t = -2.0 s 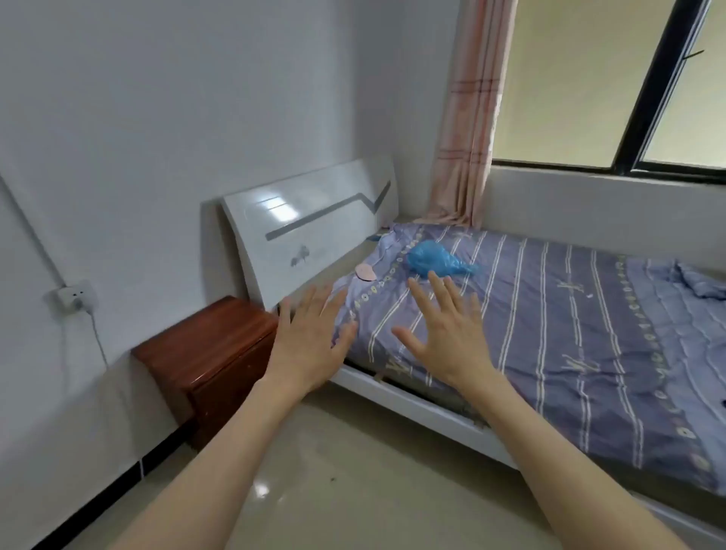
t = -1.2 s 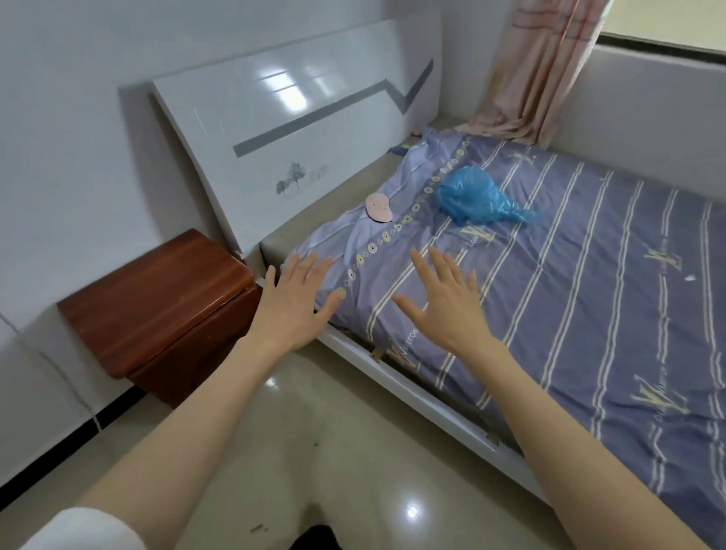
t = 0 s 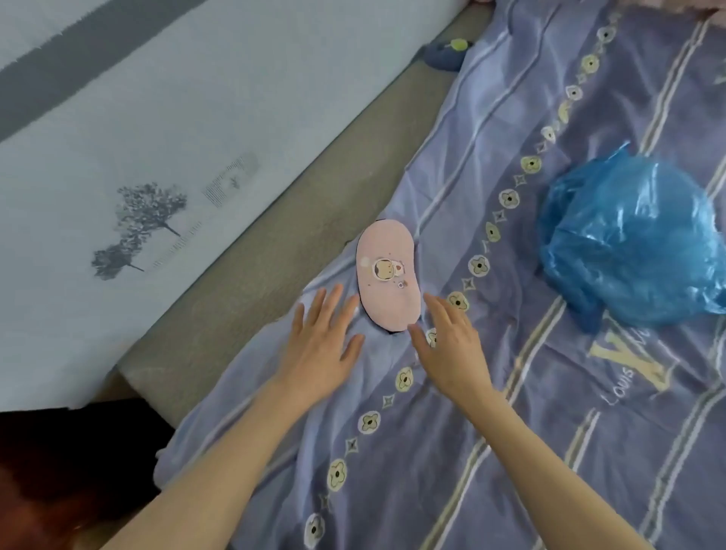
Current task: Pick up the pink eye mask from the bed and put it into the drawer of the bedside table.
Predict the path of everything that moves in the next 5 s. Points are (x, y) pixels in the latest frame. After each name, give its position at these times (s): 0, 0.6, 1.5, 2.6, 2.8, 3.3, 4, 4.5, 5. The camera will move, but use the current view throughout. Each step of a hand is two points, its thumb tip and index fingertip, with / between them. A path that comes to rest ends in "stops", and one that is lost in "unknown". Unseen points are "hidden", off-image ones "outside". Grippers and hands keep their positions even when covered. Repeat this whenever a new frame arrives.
pink eye mask: (388, 274) (392, 277) outside outside outside outside outside outside outside
left hand: (360, 333)/(352, 293) (369, 331)/(369, 291) outside outside outside outside outside outside outside
right hand: (410, 325)/(425, 296) (406, 293)/(402, 292) outside outside outside outside outside outside outside

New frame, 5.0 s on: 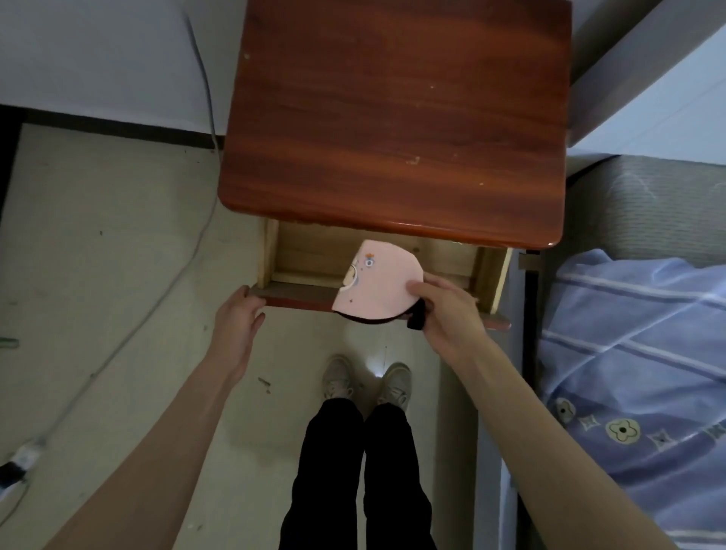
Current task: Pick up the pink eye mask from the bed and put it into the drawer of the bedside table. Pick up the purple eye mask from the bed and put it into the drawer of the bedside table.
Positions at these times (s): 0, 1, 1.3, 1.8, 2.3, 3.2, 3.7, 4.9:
pink eye mask: (379, 282) (316, 236) stops
left hand: (265, 305)/(271, 290) (263, 310)/(266, 278) (267, 311)/(274, 285) (271, 301)/(243, 273) (563, 393)/(575, 255) unknown
right hand: (405, 288)/(404, 278) (327, 245)/(329, 251) (314, 250)/(317, 249) (361, 277)/(369, 271) outside unknown

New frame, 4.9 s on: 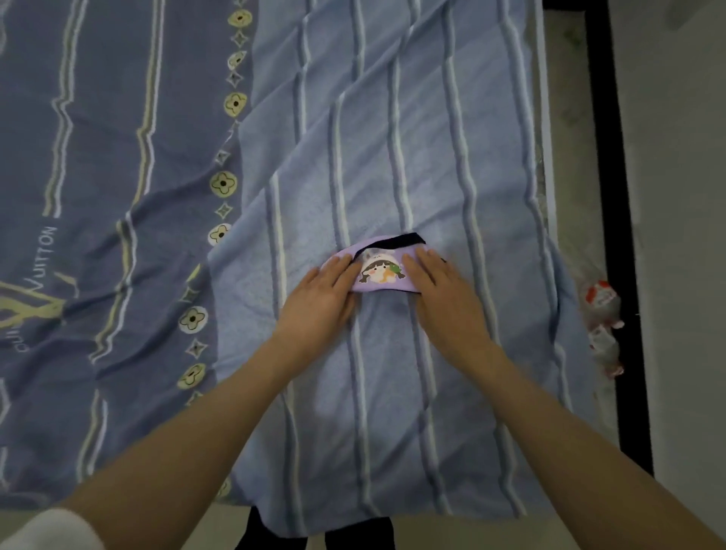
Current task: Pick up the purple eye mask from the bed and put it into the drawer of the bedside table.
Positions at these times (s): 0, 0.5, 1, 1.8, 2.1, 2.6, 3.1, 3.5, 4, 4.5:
purple eye mask: (386, 265) (148, 366) hidden hidden hidden outside outside outside outside outside
left hand: (352, 293)/(356, 261) (90, 378)/(125, 375) unknown
right hand: (424, 295)/(412, 264) (197, 346)/(184, 324) unknown

